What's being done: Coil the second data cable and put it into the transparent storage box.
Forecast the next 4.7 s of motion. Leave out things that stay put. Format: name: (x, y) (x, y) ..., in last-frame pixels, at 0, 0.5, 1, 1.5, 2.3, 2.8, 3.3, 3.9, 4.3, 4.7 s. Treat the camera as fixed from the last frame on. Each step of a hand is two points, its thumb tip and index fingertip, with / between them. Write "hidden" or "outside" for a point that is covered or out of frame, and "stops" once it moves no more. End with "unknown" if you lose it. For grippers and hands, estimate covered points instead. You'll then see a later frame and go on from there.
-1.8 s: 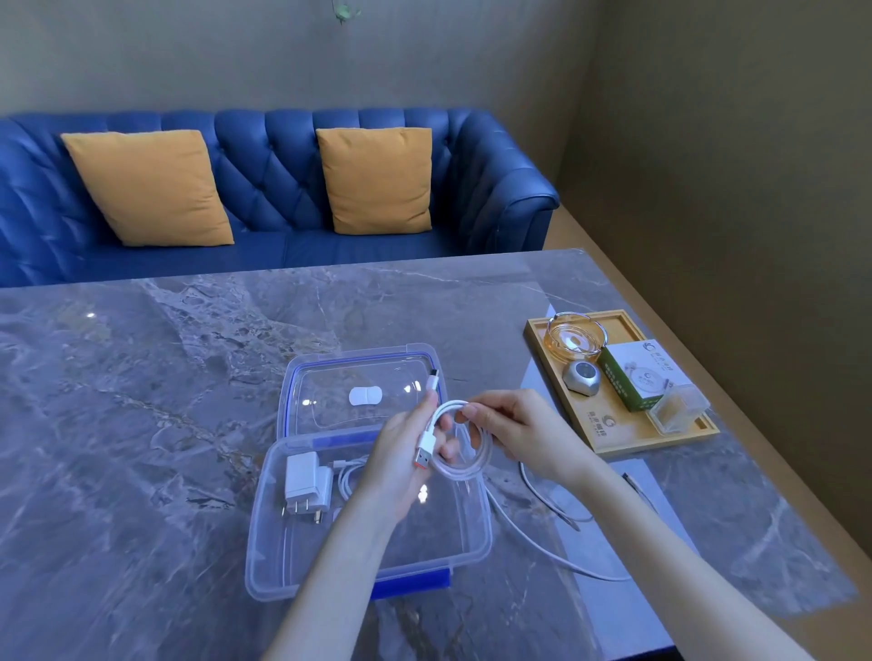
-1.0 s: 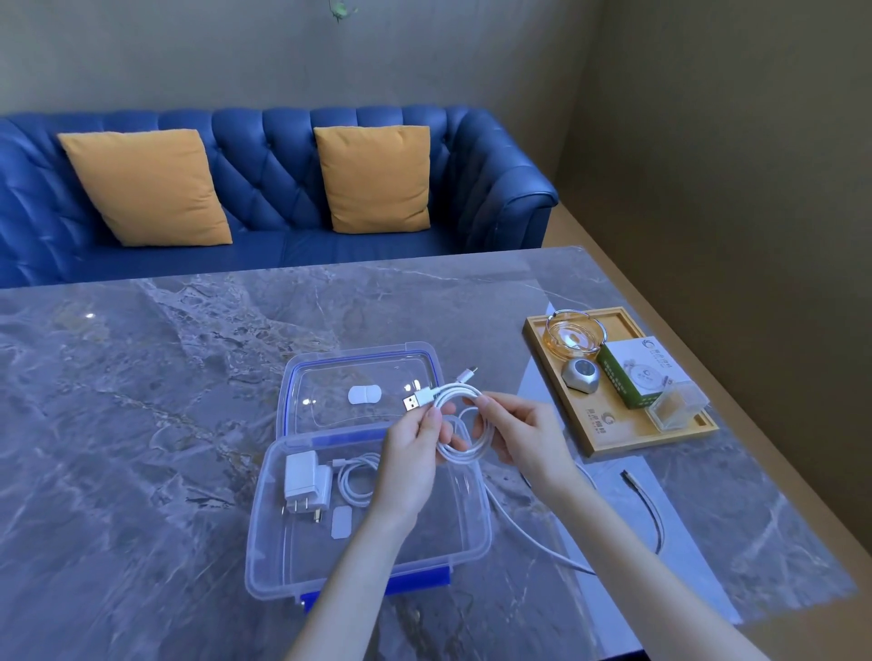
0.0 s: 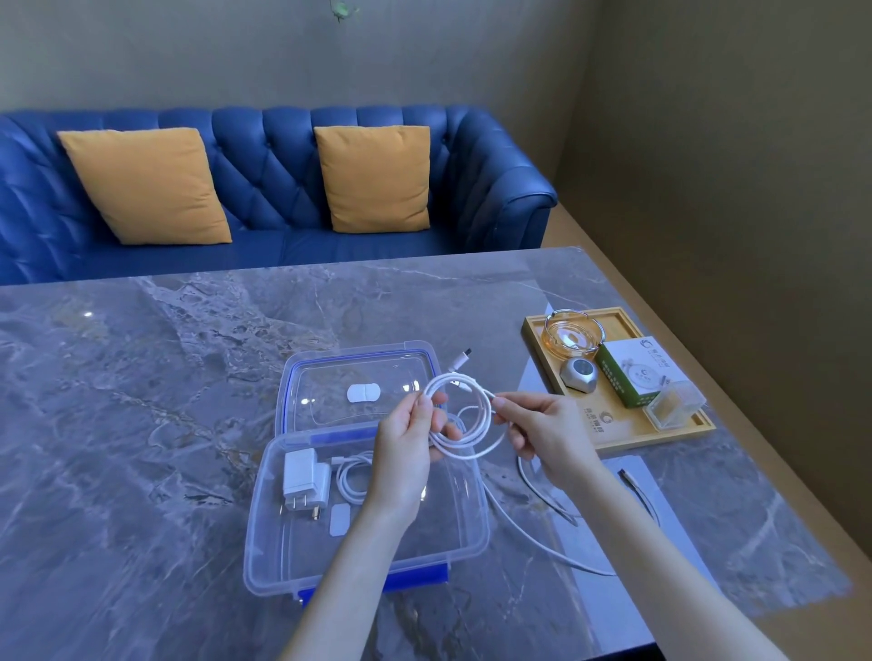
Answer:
white USB data cable: (461, 414) (459, 422) (456, 424) (451, 426) (465, 429) (465, 439) (471, 441) (468, 455) (475, 458) (426, 458)
left hand: (424, 393)/(449, 408) (430, 405)/(457, 411) (425, 405)/(445, 428) (415, 405)/(443, 417) (435, 404)/(461, 421) (436, 415)/(465, 429) (446, 412)/(476, 416) (452, 409)/(462, 452) (456, 420)/(469, 458) (403, 442)/(422, 444)
right hand: (496, 402)/(487, 404) (476, 403)/(458, 406) (458, 412)/(452, 380) (504, 380)/(502, 372) (503, 416)/(495, 431) (475, 425)/(453, 423) (472, 433)/(460, 382) (437, 407)/(439, 406) (437, 417)/(442, 412) (453, 428)/(450, 434)

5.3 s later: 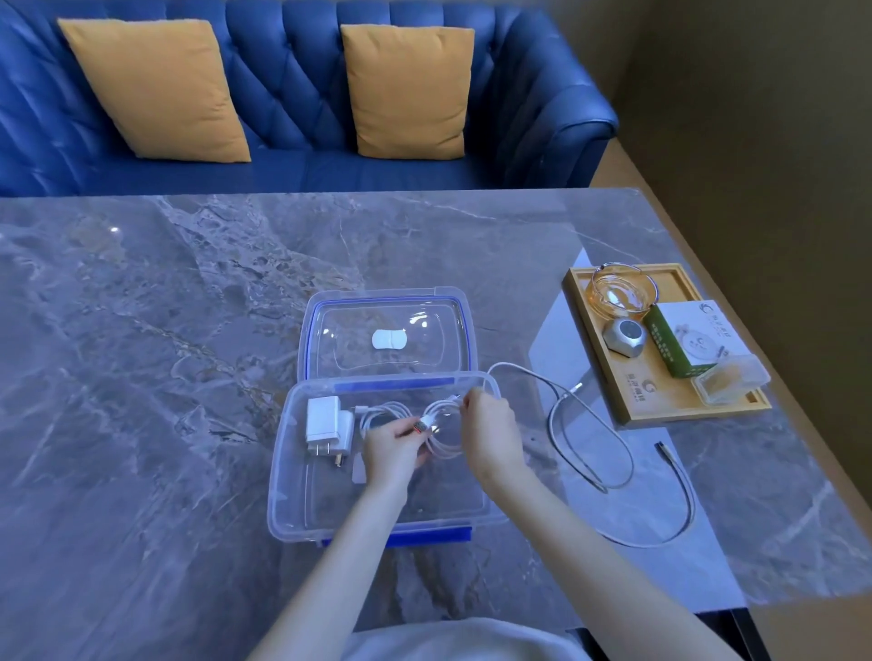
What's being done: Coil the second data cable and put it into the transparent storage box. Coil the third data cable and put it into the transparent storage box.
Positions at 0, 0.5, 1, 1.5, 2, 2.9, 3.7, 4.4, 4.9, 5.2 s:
white USB data cable: (590, 457) (590, 457) (590, 457) (590, 457) (590, 457) (575, 456) (655, 428) (542, 389) (633, 408) (632, 413)
left hand: (432, 428)/(429, 421) (436, 433)/(439, 461) (421, 442)/(436, 451) (416, 394)/(409, 420) (553, 420)/(564, 381) (610, 497)/(617, 489) (671, 350)/(691, 381) (578, 271)/(616, 282) (571, 335)/(588, 363) (593, 319)/(624, 366)
right hand: (482, 416)/(469, 417) (457, 434)/(459, 428) (474, 416)/(471, 426) (480, 397)/(467, 393) (638, 470)/(622, 414) (697, 506)/(692, 503) (695, 362)/(689, 345) (534, 399)/(502, 394) (595, 321)/(591, 335) (620, 296)/(610, 284)

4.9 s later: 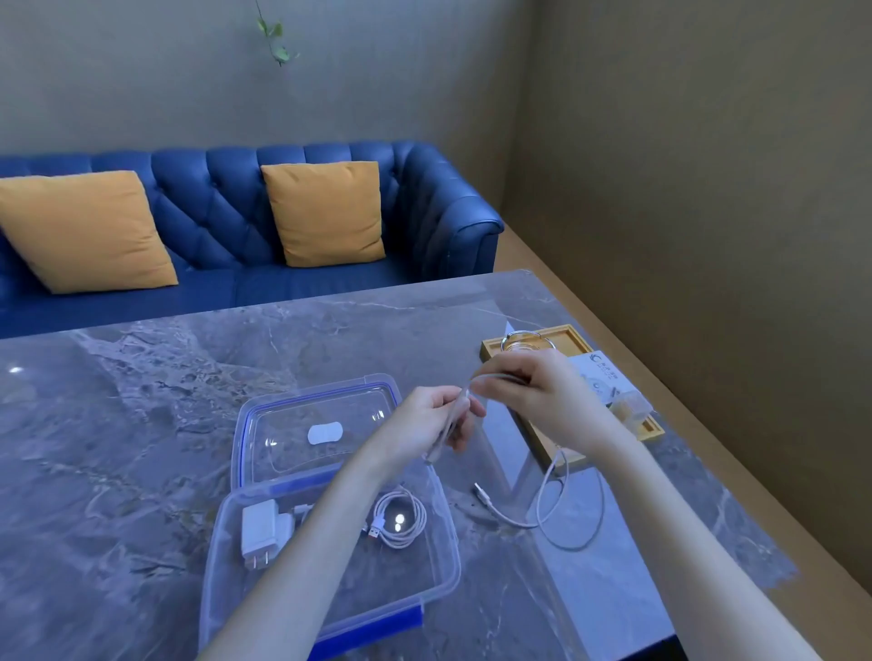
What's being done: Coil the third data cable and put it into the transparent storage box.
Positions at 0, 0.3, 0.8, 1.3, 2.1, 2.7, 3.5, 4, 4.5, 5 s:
white USB data cable: (525, 450) (516, 453) (427, 461) (448, 448) (429, 428) (446, 437) (402, 380) (443, 394) (421, 398) (403, 419)
left hand: (467, 397)/(482, 418) (467, 381)/(494, 413) (417, 347)/(433, 360) (431, 393)/(448, 413) (398, 338)/(416, 345) (443, 399)/(462, 436) (364, 330)/(381, 335) (445, 383)/(448, 420) (408, 356)/(429, 378) (375, 347)/(400, 370)
right hand: (475, 383)/(475, 394) (491, 360)/(482, 352) (424, 469)/(393, 468) (447, 435)/(440, 447) (434, 446)/(415, 464) (460, 397)/(467, 411) (431, 435)/(403, 440) (440, 431)/(442, 445) (466, 385)/(450, 394) (414, 460)/(407, 471)

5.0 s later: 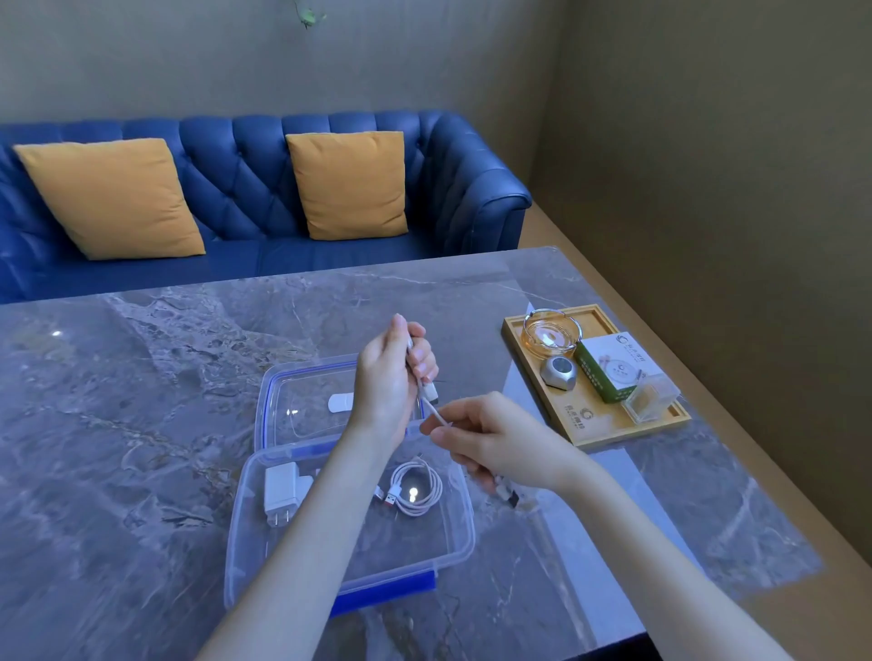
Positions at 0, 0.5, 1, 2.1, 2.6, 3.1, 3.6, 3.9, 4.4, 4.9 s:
white USB data cable: (425, 387) (442, 424) (445, 431) (462, 423) (463, 424) (450, 408) (458, 409) (456, 413) (435, 410) (427, 433)
left hand: (398, 315)/(423, 338) (437, 363)/(457, 431) (443, 371)/(445, 414) (439, 392)/(451, 425) (441, 396)/(460, 419) (423, 378)/(443, 405) (425, 382)/(436, 404) (435, 396)/(432, 406) (399, 381)/(417, 402) (395, 412)/(419, 440)
right hand: (436, 429)/(428, 439) (438, 384)/(442, 390) (452, 392)/(466, 414) (481, 362)/(480, 391) (469, 393)/(462, 405) (468, 404)/(468, 401) (473, 375)/(445, 404) (485, 392)/(507, 414) (464, 416)/(461, 435) (457, 412)/(447, 437)

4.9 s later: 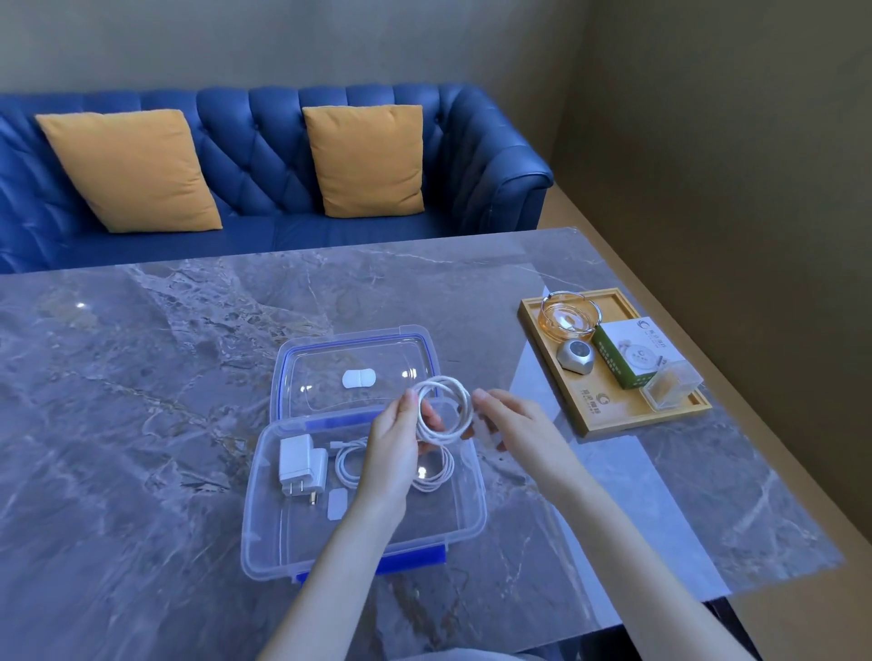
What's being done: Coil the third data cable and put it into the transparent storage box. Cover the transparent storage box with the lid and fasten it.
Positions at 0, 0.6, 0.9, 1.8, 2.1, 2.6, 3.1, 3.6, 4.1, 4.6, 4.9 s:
white USB data cable: (441, 410) (383, 491) (381, 508) (385, 519) stops
transparent lid with blue seal: (357, 377) (357, 377) (357, 377) (357, 377) (357, 377) (357, 377) (356, 376) (354, 333) (365, 379) (371, 469) (366, 475)
left hand: (410, 388)/(433, 416) (361, 467)/(371, 481) (362, 495)/(362, 508) (353, 504)/(359, 514) (348, 483)/(350, 491) (296, 388)/(292, 369) (279, 412)/(270, 386) (276, 384)/(273, 367) (251, 386)/(245, 359) (273, 475)/(255, 445) (265, 482)/(251, 453)
right hand: (472, 390)/(461, 415) (399, 476)/(408, 490) (395, 488)/(404, 499) (419, 490)/(408, 499) (411, 469)/(408, 474) (432, 382)/(431, 354) (440, 399)/(446, 389) (450, 348)/(449, 338) (452, 337)/(451, 322) (452, 424)/(458, 389) (448, 432)/(455, 396)

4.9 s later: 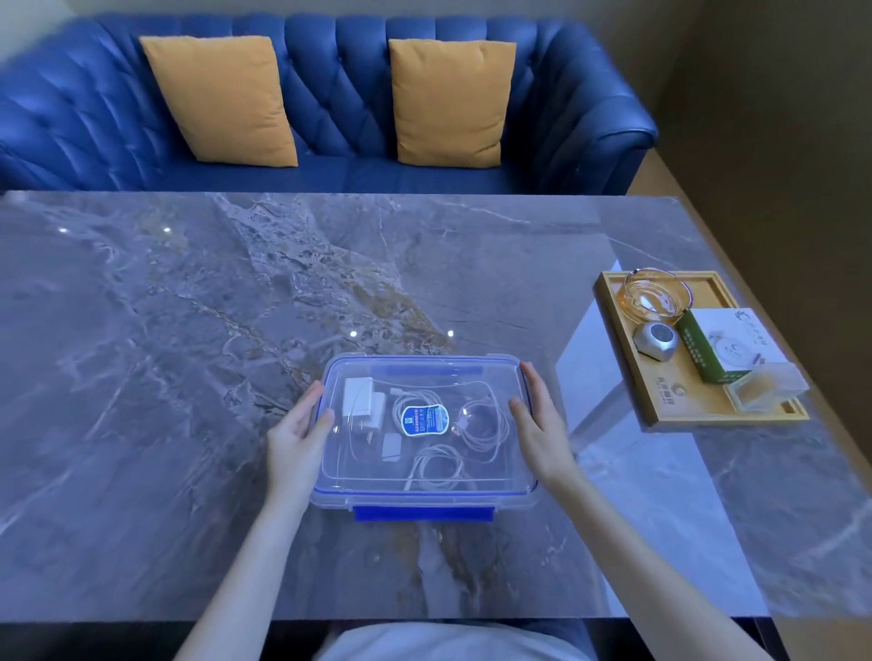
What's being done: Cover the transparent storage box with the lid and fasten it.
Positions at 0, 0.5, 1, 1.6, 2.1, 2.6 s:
right hand: (512, 398)/(522, 363) (512, 385)/(512, 360) (428, 372)/(439, 361) (428, 362)/(429, 346) (450, 543)/(431, 462) (439, 515)/(428, 475)

